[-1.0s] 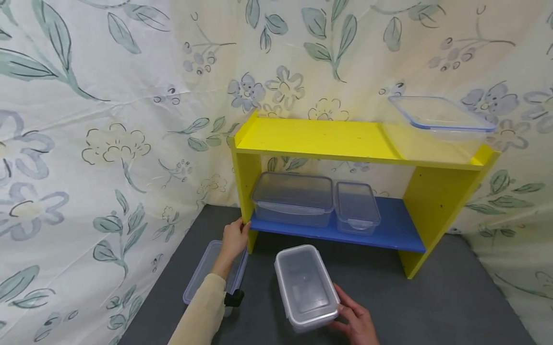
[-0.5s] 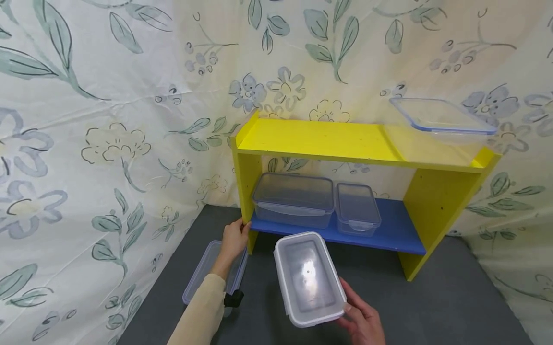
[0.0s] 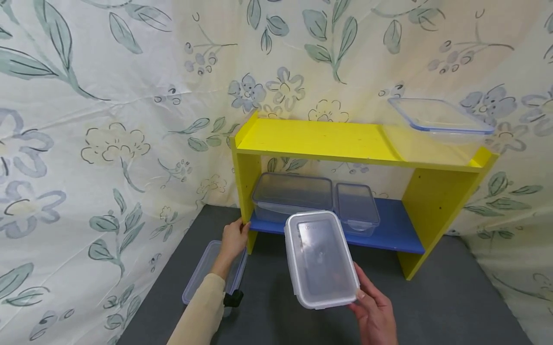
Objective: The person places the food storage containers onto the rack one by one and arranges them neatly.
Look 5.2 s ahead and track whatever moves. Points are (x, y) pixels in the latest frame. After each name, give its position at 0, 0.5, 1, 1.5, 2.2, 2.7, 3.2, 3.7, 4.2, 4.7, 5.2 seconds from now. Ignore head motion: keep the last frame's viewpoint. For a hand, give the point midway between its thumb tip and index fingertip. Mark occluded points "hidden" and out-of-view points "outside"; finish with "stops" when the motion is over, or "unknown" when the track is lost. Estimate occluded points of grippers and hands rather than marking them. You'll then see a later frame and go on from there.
clear container with white-rimmed lid: (321, 260) (338, 242) (365, 211) (380, 176) (377, 152) (368, 137) (363, 134) (363, 126) stops
right hand: (358, 277) (377, 268) (407, 246) (424, 208) (422, 156) (417, 132) (395, 127) (398, 126) (464, 212) (429, 244) (425, 245)

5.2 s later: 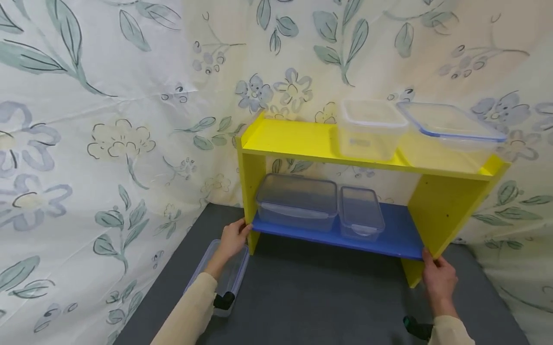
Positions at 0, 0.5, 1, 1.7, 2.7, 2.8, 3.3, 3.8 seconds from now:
shallow clear container with blue lid valve: (218, 275) (218, 275) (218, 275) (221, 281) (224, 240) (225, 236) (250, 181) hidden
left hand: (252, 225) (213, 247) (190, 289) (193, 290) (186, 263) (184, 259) (208, 207) unknown

